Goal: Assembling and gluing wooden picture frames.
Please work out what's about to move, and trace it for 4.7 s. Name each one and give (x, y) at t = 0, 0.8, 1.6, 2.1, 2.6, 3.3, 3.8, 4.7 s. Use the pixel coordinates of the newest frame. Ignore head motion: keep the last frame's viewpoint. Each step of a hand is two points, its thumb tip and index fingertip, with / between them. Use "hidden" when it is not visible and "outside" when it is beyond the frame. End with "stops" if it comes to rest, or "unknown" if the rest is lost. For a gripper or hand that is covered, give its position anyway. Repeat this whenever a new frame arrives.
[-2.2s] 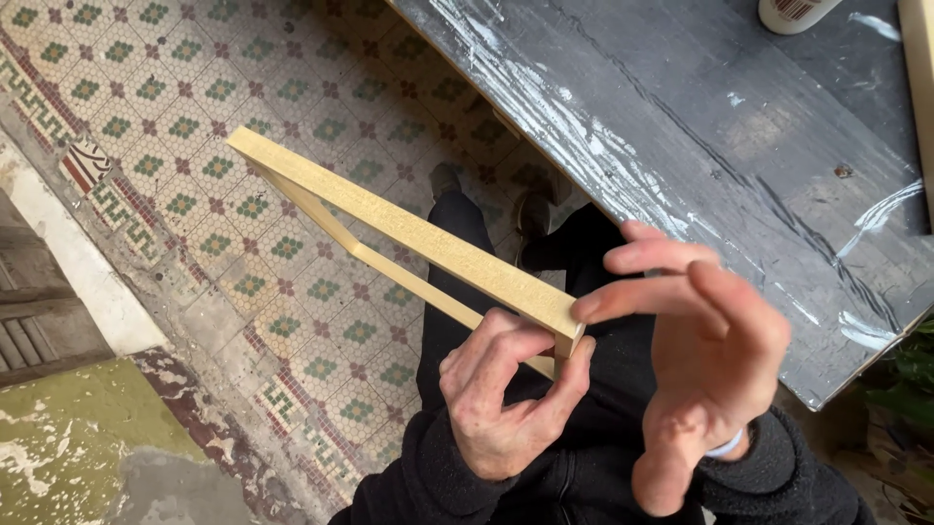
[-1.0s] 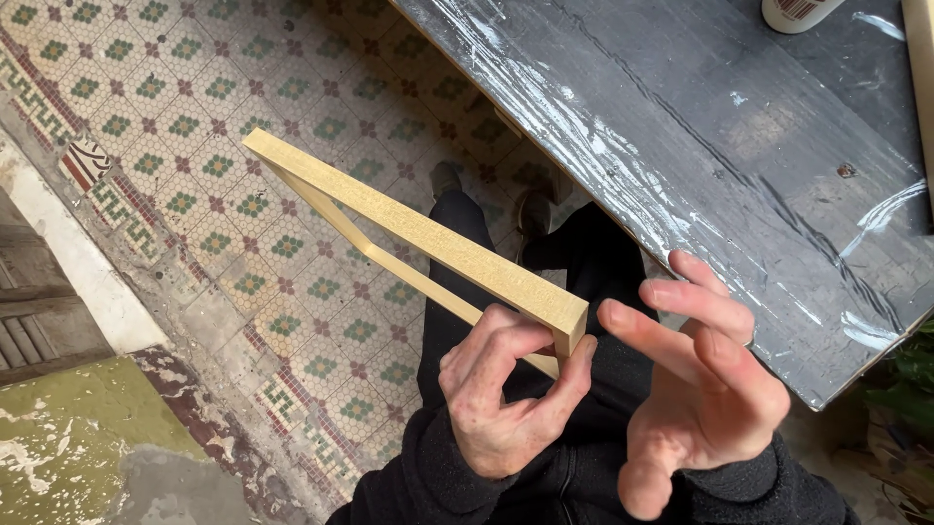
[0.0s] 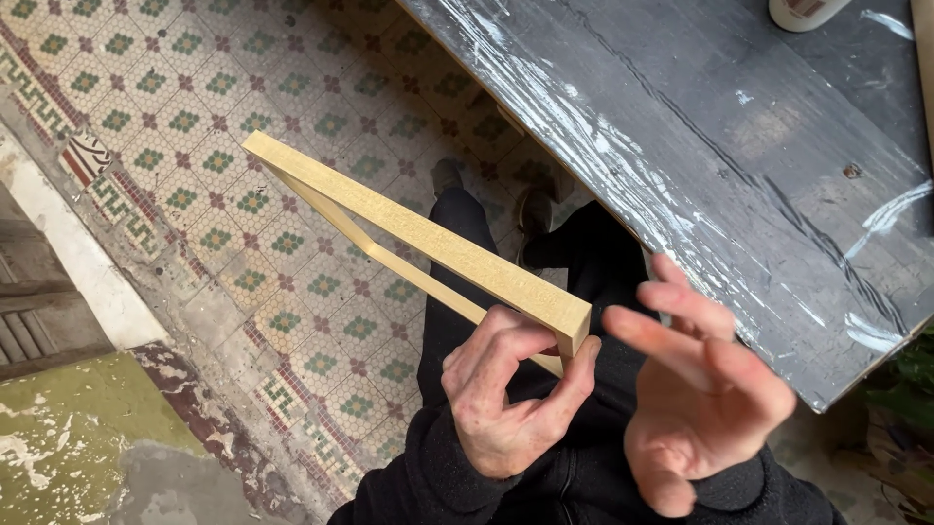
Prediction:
light wooden picture frame: (417, 251) (291, 269) (371, 254) (356, 255) (359, 251) (430, 260) (401, 256) (328, 261)
left hand: (593, 337)/(558, 335) (538, 297)/(517, 295) (568, 310)/(538, 313) (566, 309)/(535, 314) (574, 321)/(550, 318) (591, 355)/(562, 342) (578, 339)/(548, 338) (562, 318)/(540, 317)
right hand: (679, 496)/(728, 336) (630, 521)/(709, 357) (629, 502)/(719, 348) outside/(739, 374) outside/(718, 346) (583, 349)/(626, 132) (666, 362)/(723, 208) (718, 466)/(779, 309)

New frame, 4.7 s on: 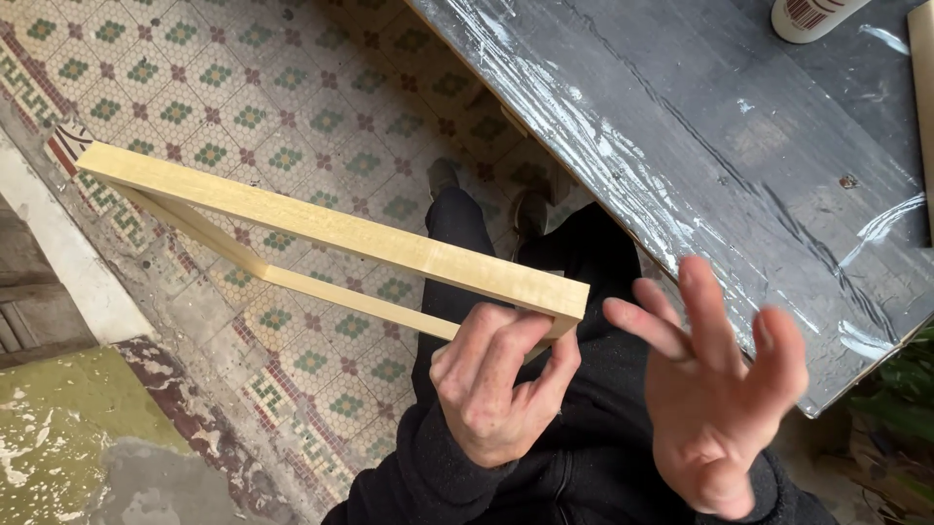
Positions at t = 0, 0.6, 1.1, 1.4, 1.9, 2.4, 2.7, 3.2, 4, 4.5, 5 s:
light wooden picture frame: (336, 248) (358, 241) (377, 240) (294, 247) (297, 245) (336, 245) (371, 250) stops
left hand: (568, 315)/(547, 313) (572, 319)/(551, 317) (475, 262)/(454, 255) (528, 303)/(506, 302) (536, 316)/(516, 311) (554, 333)/(528, 327) (558, 331)/(531, 330) (556, 334)/(530, 332) (561, 335)/(534, 335) stops
right hand: (721, 466)/(787, 311) (671, 501)/(767, 369) (713, 366)/(664, 224) (655, 391)/(676, 264) (600, 476)/(648, 345) (683, 485)/(693, 281) (678, 493)/(704, 316) (624, 511)/(662, 342) (653, 483)/(699, 324) (631, 512)/(680, 342) (659, 472)/(686, 380)

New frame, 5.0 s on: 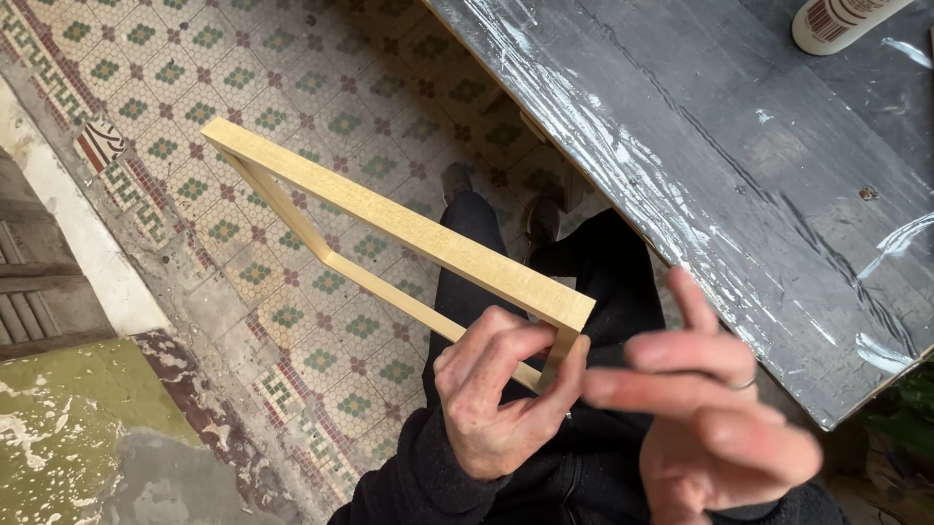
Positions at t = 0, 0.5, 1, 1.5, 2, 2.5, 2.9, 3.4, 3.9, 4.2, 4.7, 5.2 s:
light wooden picture frame: (395, 246) (391, 241) (413, 238) (412, 240) (431, 257) (395, 235) (363, 237) (414, 261) (332, 220) (399, 225) (355, 281) (369, 286)
left hand: (584, 339)/(556, 335) (585, 348)/(562, 338) (586, 341)/(559, 337) (552, 325)/(528, 322) (555, 328)/(525, 316) (559, 334)/(530, 333) (561, 335)/(537, 335) (442, 263)/(422, 233) (350, 211)/(367, 174) (469, 256)/(483, 216) (551, 284)/(546, 242) (569, 293)/(571, 251)
right hand: (681, 473)/(710, 381) (606, 329)/(650, 186) (609, 348)/(649, 192) (632, 277)/(663, 165) (650, 370)/(658, 261) (667, 389)/(685, 273) (653, 405)/(713, 312) (639, 342)/(681, 293) (626, 333)/(646, 275) (646, 349)/(661, 284) (707, 417)/(689, 285) (667, 443)/(675, 299)

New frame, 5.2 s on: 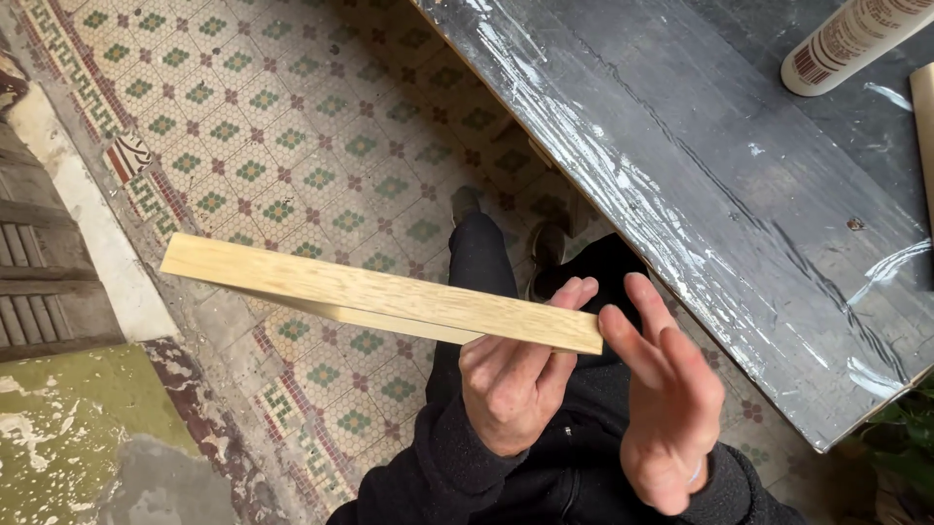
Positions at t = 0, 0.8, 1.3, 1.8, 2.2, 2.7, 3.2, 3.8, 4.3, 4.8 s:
light wooden picture frame: (379, 300) (378, 297) (380, 304) (390, 299) (406, 291) (412, 288) (391, 235) (364, 247) (369, 257) (342, 288)
left hand: (569, 314)/(570, 274) (569, 321)/(571, 282) (576, 327)/(577, 290) (577, 339)/(578, 296) (590, 352)/(596, 312) (586, 352)/(596, 312) (524, 302)/(532, 260) (383, 245)/(413, 200) (555, 322)/(562, 292) (576, 335)/(578, 296)
right hand: (660, 463)/(670, 323) (780, 452)/(668, 288) outside/(621, 317) (806, 508)/(652, 317) (816, 521)/(622, 344) outside/(623, 409) (850, 491)/(671, 352) (798, 429)/(647, 316) (774, 484)/(629, 307) (706, 524)/(609, 331)

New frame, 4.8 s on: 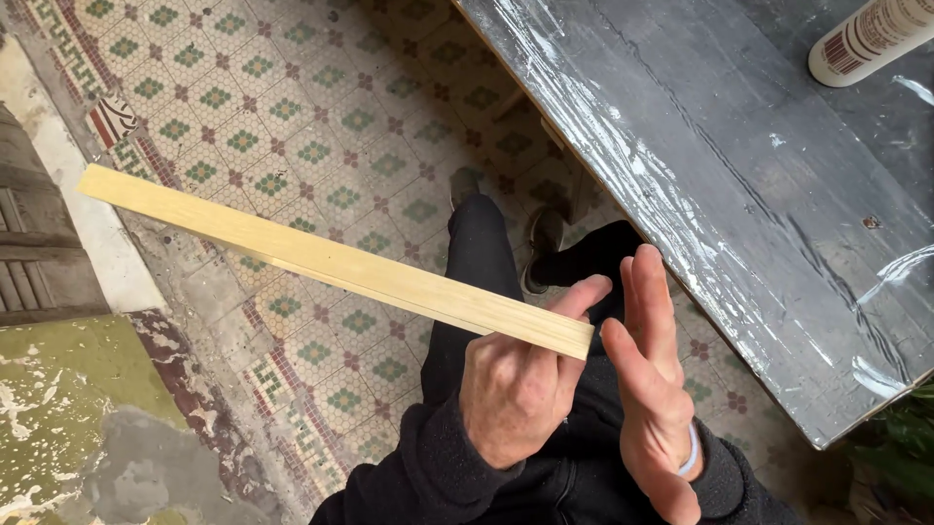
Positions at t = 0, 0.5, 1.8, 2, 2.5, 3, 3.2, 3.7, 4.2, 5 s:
light wooden picture frame: (339, 262) (343, 255) (353, 246) (360, 247) (369, 250) (333, 190) (333, 193) (434, 245) (374, 207) (377, 239)
left hand: (582, 322)/(586, 281) (591, 329)/(598, 287) (609, 344)/(609, 312) (610, 347)/(613, 309) (604, 344)/(618, 301) (418, 287)/(473, 213) (365, 224)/(377, 161) (425, 227)/(461, 185) (541, 280)/(548, 240) (562, 294)/(570, 252)
right hand: (709, 518)/(615, 319) outside/(610, 334) outside/(618, 349) outside/(619, 368) outside/(645, 382) (803, 462)/(649, 334) (784, 459)/(636, 334) (777, 454)/(632, 327) (785, 493)/(655, 297) (747, 506)/(610, 298)

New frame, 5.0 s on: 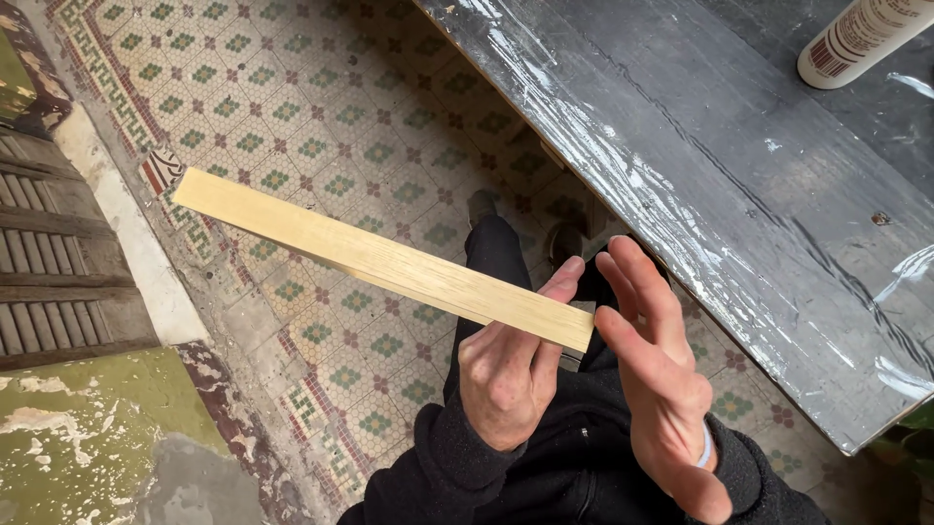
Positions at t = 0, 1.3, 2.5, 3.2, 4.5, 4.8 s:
light wooden picture frame: (384, 265) (390, 260) (404, 254) (396, 106) outside outside
left hand: (562, 309)/(565, 269) (561, 313)/(567, 272) (562, 312)/(572, 277) (482, 223)/(498, 203) (649, 214)/(683, 98) (462, 269)/(502, 152)
right hand: (747, 515)/(607, 311) (803, 513)/(632, 322) (672, 388)/(658, 246) (699, 336)/(701, 266) (637, 431)/(617, 283) (638, 501)/(528, 239)

